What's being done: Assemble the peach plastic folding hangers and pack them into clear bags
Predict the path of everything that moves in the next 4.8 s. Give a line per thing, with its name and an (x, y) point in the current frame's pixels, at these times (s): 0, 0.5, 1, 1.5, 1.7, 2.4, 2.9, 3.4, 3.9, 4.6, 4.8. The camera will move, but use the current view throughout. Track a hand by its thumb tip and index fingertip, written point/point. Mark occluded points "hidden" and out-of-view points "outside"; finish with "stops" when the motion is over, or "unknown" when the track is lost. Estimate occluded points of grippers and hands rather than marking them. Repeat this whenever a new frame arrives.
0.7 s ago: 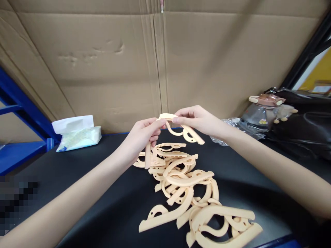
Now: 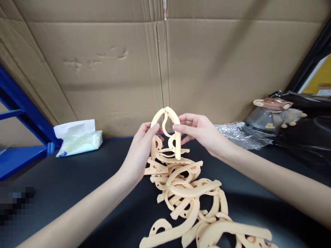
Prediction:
peach folding hanger: (166, 124) (173, 117) (182, 128) (201, 161) (212, 159) (260, 131) (177, 124) (166, 136) (164, 143) (172, 125) (174, 124)
peach hanger end piece: hidden hidden (146, 146) (162, 146) (163, 146) (143, 141) (150, 138) stops
peach hanger arm piece: hidden hidden hidden hidden hidden hidden (190, 102) (192, 122) (190, 119) (196, 131) (198, 137)
left hand: (160, 123)/(161, 130) (139, 111)/(143, 116) (155, 127)/(156, 133) (170, 124)/(176, 133) (178, 124)/(183, 131) (152, 135)/(147, 133) (177, 119)/(185, 124) (176, 127)/(179, 129) (181, 135)/(178, 139) (172, 117)/(178, 123) (172, 120)/(171, 130)
right hand: (171, 127)/(171, 125) (179, 125)/(178, 108) (179, 121)/(178, 121) (177, 125)/(173, 125) (187, 124)/(183, 128) (209, 105)/(204, 110) (203, 98)/(205, 92) (184, 123)/(177, 124) (192, 121)/(188, 123) (172, 120)/(169, 132) (173, 126)/(175, 128)

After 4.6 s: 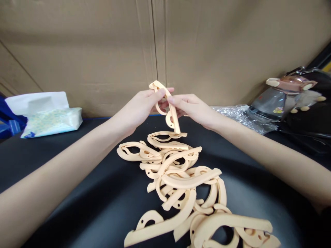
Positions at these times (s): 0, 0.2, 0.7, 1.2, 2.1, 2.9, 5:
peach folding hanger: (168, 107) (169, 105) (186, 93) (229, 137) (205, 115) (169, 110) hidden
peach hanger arm piece: (196, 112) (199, 119) stops
peach hanger hook: hidden (161, 109) (157, 111) (167, 119) (166, 119) stops
peach hanger end piece: hidden hidden hidden hidden hidden (154, 125) (127, 125)
left hand: (166, 91)/(175, 100) (167, 96)/(164, 109) (165, 94)/(168, 101) (172, 99)/(179, 110) (175, 109)/(167, 114) (168, 111)/(171, 117) unknown
right hand: (167, 94)/(163, 111) (168, 104)/(170, 106) (185, 93)/(180, 90) (181, 98)/(176, 100) (202, 77)/(200, 76) (177, 112)/(171, 110) unknown

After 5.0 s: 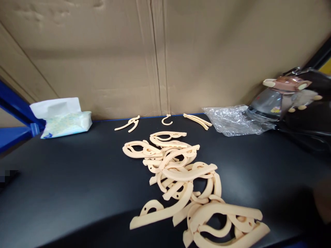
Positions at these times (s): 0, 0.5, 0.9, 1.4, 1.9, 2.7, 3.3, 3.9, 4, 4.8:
peach folding hanger: (141, 149) (141, 149) (141, 149) (141, 149) (139, 153) (123, 96) (155, 115) (145, 111) (144, 100) (195, 123)

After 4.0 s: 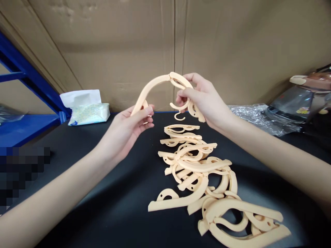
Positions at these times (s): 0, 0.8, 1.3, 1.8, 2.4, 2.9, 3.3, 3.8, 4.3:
peach folding hanger: (168, 90) (220, 115) (251, 137) (247, 123) (243, 108) (178, 103) (173, 130) (170, 135) (172, 124)
peach hanger end piece: hidden (188, 124) (198, 110) (178, 135) (146, 114) stops
peach hanger arm piece: hidden hidden hidden hidden hidden (201, 75) (200, 106) (198, 100) (208, 114)
left hand: (154, 108)/(153, 110) (190, 106)/(181, 118) (198, 90)/(201, 105) (185, 112)/(180, 123) (152, 103)/(149, 102) (190, 103)/(188, 105) (189, 110)/(189, 118) (187, 116)/(184, 126) (185, 101)/(182, 107)
right hand: (179, 95)/(179, 84) (194, 98)/(189, 99) (196, 99)/(209, 99) unknown

